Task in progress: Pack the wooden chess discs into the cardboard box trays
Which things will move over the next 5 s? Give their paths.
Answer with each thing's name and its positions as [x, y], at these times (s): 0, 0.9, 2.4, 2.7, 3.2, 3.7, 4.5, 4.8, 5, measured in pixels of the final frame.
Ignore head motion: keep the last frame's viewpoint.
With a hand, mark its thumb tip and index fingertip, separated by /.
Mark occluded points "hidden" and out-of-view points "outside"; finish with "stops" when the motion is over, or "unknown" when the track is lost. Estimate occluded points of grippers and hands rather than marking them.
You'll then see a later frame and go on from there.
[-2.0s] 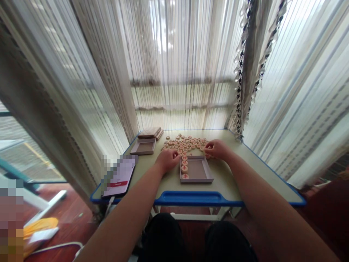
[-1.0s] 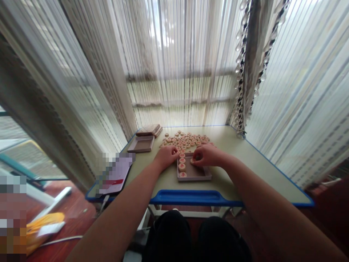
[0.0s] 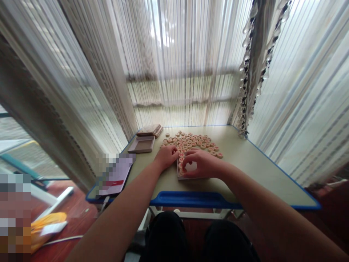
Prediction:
right hand: [185, 175]/[185, 171] [184, 176]/[184, 172] [210, 148]/[209, 148] [209, 153]/[206, 153] [208, 152]/[203, 151] [208, 152]/[204, 151] [208, 149]/[206, 146] [206, 151]/[204, 150] [206, 151]/[204, 149]

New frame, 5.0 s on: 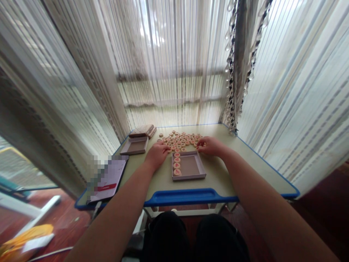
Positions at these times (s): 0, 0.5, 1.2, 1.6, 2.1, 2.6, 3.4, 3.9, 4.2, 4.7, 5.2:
round wooden chess disc: hidden hidden hidden hidden hidden [169, 143] [179, 145] [181, 146] [182, 155] stops
left hand: [167, 149]/[171, 150] [167, 149]/[171, 148] [162, 149]/[169, 144] [169, 150]/[173, 150] [170, 151]/[169, 151] [170, 147]/[172, 143] [179, 148]/[179, 142] [174, 149]/[178, 141] [171, 149]/[175, 149] stops
right hand: [199, 149]/[197, 147] [199, 149]/[197, 146] [206, 142]/[206, 143] [204, 142]/[202, 142] [204, 137]/[203, 137] [200, 139]/[199, 138] [181, 149]/[179, 146] [184, 148]/[182, 146] [184, 157]/[184, 157] [183, 158]/[183, 158] [189, 148]/[188, 145]

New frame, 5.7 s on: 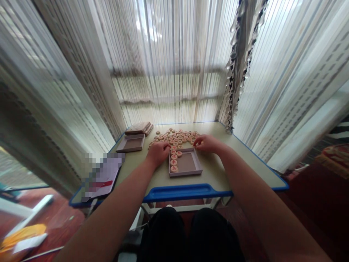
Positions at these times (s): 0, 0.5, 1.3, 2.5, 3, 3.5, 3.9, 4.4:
left hand: [168, 147]/[171, 149] [167, 146]/[170, 148] [164, 138]/[169, 142] [160, 137]/[162, 144] [163, 138]/[164, 146] [165, 139]/[166, 146] stops
right hand: [196, 148]/[194, 147] [197, 145]/[195, 143] [202, 143]/[203, 143] [204, 146]/[202, 143] [199, 140]/[198, 140] [189, 142]/[187, 142] stops

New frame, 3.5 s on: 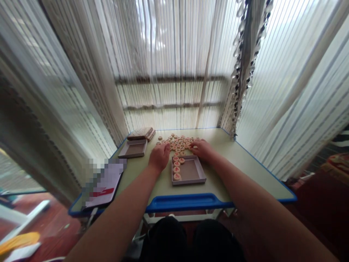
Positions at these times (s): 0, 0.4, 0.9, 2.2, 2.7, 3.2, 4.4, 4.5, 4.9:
round wooden chess disc: hidden hidden [191, 149] [192, 167] [189, 166] [183, 158] stops
right hand: [191, 149]/[189, 148] [190, 149]/[189, 147] [191, 149]/[190, 148] [193, 169]/[191, 167] [191, 168]/[189, 165] [183, 161]/[183, 158] [186, 160]/[184, 158] [190, 160]/[188, 160] [189, 162]/[184, 163]

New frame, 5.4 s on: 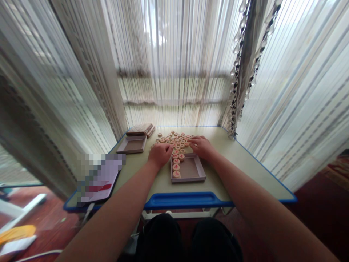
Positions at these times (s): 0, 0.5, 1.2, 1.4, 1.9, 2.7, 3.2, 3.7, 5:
round wooden chess disc: hidden hidden hidden [193, 143] [178, 147] [180, 146] [178, 150] [185, 165] [182, 163]
left hand: [172, 145]/[170, 153] [172, 146]/[169, 154] [173, 146]/[170, 154] [172, 144]/[170, 153] [176, 144]/[176, 152] [178, 148]/[178, 148] [177, 150]/[177, 152] [167, 147]/[167, 150] [168, 146]/[166, 151]
right hand: [189, 144]/[187, 142] [194, 145]/[191, 145] [191, 147]/[194, 148] [190, 144]/[192, 143] [181, 150]/[178, 146] [182, 150]/[180, 141] [179, 153]/[178, 150] [187, 167]/[186, 165] [188, 165]/[185, 164]

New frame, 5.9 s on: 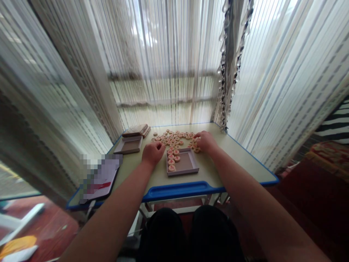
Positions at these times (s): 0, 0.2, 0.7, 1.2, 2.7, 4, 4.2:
round wooden chess disc: hidden hidden hidden [190, 144] [184, 162] [178, 157] [177, 158]
right hand: [198, 140]/[194, 137] [195, 138]/[193, 136] [185, 145]/[183, 144] [190, 144]/[189, 144] [186, 166]/[184, 160] [181, 159]/[180, 156] [179, 159]/[180, 157]

